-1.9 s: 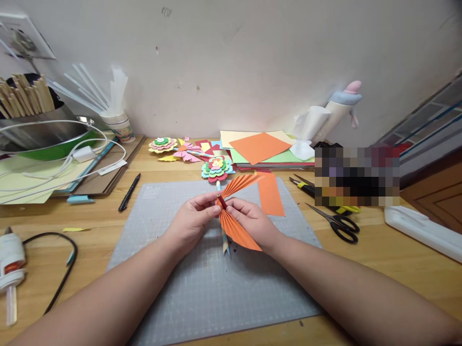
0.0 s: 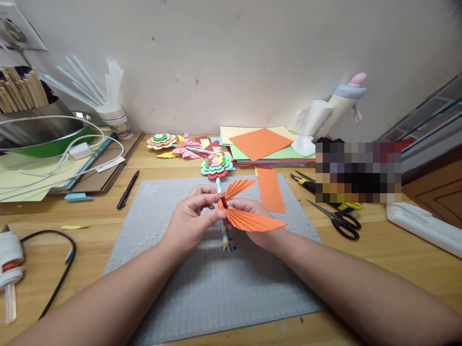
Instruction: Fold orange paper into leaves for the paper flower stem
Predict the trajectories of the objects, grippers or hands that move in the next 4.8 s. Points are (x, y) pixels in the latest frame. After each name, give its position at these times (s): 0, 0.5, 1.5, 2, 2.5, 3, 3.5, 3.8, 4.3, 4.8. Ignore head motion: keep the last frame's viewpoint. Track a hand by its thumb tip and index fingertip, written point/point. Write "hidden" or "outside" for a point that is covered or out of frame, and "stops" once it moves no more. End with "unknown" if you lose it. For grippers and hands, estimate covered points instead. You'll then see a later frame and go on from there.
pleated orange paper leaf: (238, 209) (242, 215) (239, 206) (236, 204) (237, 204) (235, 203) (234, 203) (236, 204) (239, 210) (244, 219)
small red clip: (224, 203) (225, 206) (225, 203) (221, 206) (222, 204) (222, 203) (220, 205) (221, 204) (221, 212) (224, 227)
left hand: (228, 212)/(228, 204) (232, 216)/(234, 201) (228, 213)/(225, 198) (231, 216)/(221, 217) (228, 215)/(224, 218) (227, 215)/(226, 219) (226, 217)/(223, 220) (228, 215)/(223, 218) (234, 227)/(220, 223) (239, 242)/(221, 235)
right hand: (224, 213)/(225, 223) (228, 213)/(221, 222) (223, 213)/(221, 219) (224, 213)/(215, 221) (229, 214)/(234, 221) (229, 214)/(234, 222) (225, 214)/(228, 225) (227, 216)/(235, 223) (225, 222)/(230, 226) (225, 229)/(228, 241)

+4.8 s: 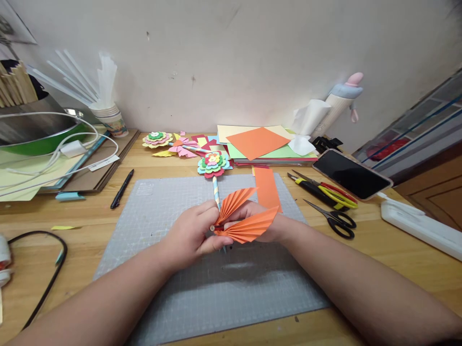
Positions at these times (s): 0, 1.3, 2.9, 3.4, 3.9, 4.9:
pleated orange paper leaf: (240, 219) (241, 221) (222, 194) (213, 188) (215, 188) (219, 196)
small red clip: (219, 228) (221, 232) hidden (267, 164) (283, 176) (283, 176)
left hand: (234, 243)/(217, 236) (235, 248)/(230, 237) (221, 215)/(216, 218) (211, 199)/(213, 209) (214, 201)/(215, 213) (223, 209)/(221, 205)
right hand: (220, 230)/(224, 242) (227, 230)/(225, 241) (227, 206)/(218, 210) (270, 171)/(266, 167) (228, 195)/(224, 192) (223, 204)/(223, 207)

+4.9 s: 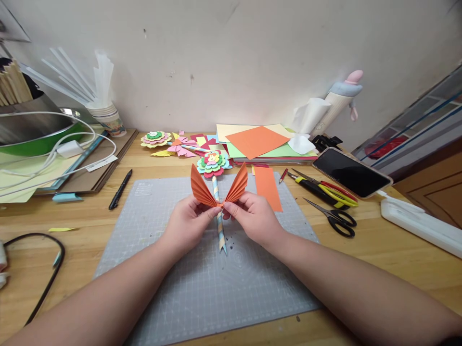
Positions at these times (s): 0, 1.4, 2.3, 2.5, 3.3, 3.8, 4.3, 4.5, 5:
pleated orange paper leaf: (219, 195) (218, 194) (218, 193) (219, 196) (220, 201) (220, 202) (233, 199) (240, 196) (231, 200)
left hand: (222, 208)/(221, 205) (218, 202)/(218, 206) (213, 196)/(214, 196) (211, 194)/(211, 196) (223, 203)/(221, 207) (224, 204)/(223, 207) (212, 195)/(210, 196) (214, 197)/(210, 193) (213, 199)/(211, 199)
right hand: (222, 203)/(222, 207) (223, 199)/(225, 207) (222, 200)/(225, 203) (230, 190)/(230, 196) (223, 202)/(219, 203) (223, 201)/(221, 203) (239, 185)/(237, 187) (248, 180)/(246, 182) (233, 195)/(233, 197)

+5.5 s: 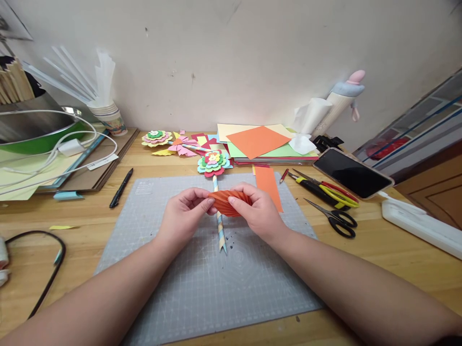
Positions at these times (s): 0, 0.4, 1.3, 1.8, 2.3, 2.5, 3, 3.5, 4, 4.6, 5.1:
pleated orange paper leaf: (230, 202) (229, 203) (228, 203) (236, 198) (233, 203) (232, 201) (234, 210) (226, 200) (224, 216) (230, 227) (232, 229)
left hand: (214, 199)/(212, 199) (215, 200)/(212, 200) (215, 200)/(207, 197) (216, 202)/(214, 202) (212, 203)/(216, 206) (213, 202)/(214, 205) (214, 203)/(214, 197) (211, 195)/(208, 191) (217, 198)/(214, 198) (224, 208)/(222, 210) (226, 210)/(223, 211)
right hand: (230, 199)/(229, 200) (229, 200)/(226, 199) (229, 199)/(226, 199) (236, 189)/(235, 185) (235, 196)/(234, 191) (233, 194)/(233, 185) (231, 194)/(230, 188) (232, 193)/(233, 185) (232, 195)/(229, 197) (230, 207)/(230, 207) (231, 207)/(231, 208)

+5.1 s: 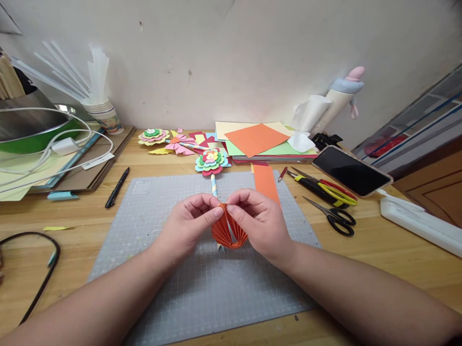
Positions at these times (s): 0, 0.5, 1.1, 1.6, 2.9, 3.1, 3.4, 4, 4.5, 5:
pleated orange paper leaf: (230, 229) (230, 230) (230, 230) (227, 228) (220, 213) (220, 214) (227, 194) stops
left hand: (224, 209)/(221, 211) (225, 210)/(222, 212) (226, 212)/(222, 212) (223, 209)/(219, 206) (216, 211)/(219, 214) (217, 215)/(220, 213) (205, 196)/(202, 190) (223, 209)/(216, 201) (220, 208)/(217, 212) (220, 208)/(214, 214)
right hand: (229, 207)/(228, 207) (230, 208)/(229, 208) (229, 208)/(228, 207) (225, 208)/(226, 206) (225, 208)/(225, 212) (228, 207)/(224, 211) (238, 185)/(239, 183) (242, 181)/(244, 177) stops

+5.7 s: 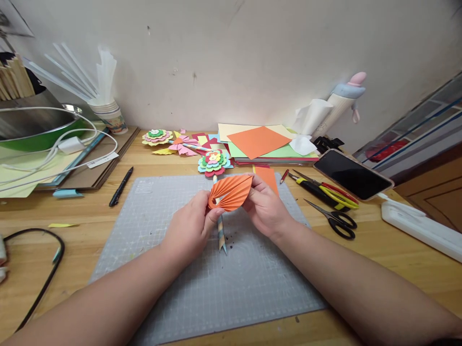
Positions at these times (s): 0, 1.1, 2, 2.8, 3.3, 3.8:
pleated orange paper leaf: (230, 192) (231, 196) (232, 195) (220, 187) stops
left hand: (221, 207)/(216, 206) (219, 211)/(207, 220) (219, 208)/(211, 220) (215, 194)/(213, 197) (219, 198)/(219, 197) (223, 202)/(223, 201)
right hand: (242, 183)/(242, 181) (239, 186)/(239, 185) (241, 187)/(242, 185) (246, 176)/(237, 178) (222, 199)/(221, 202) (220, 202)/(221, 205)

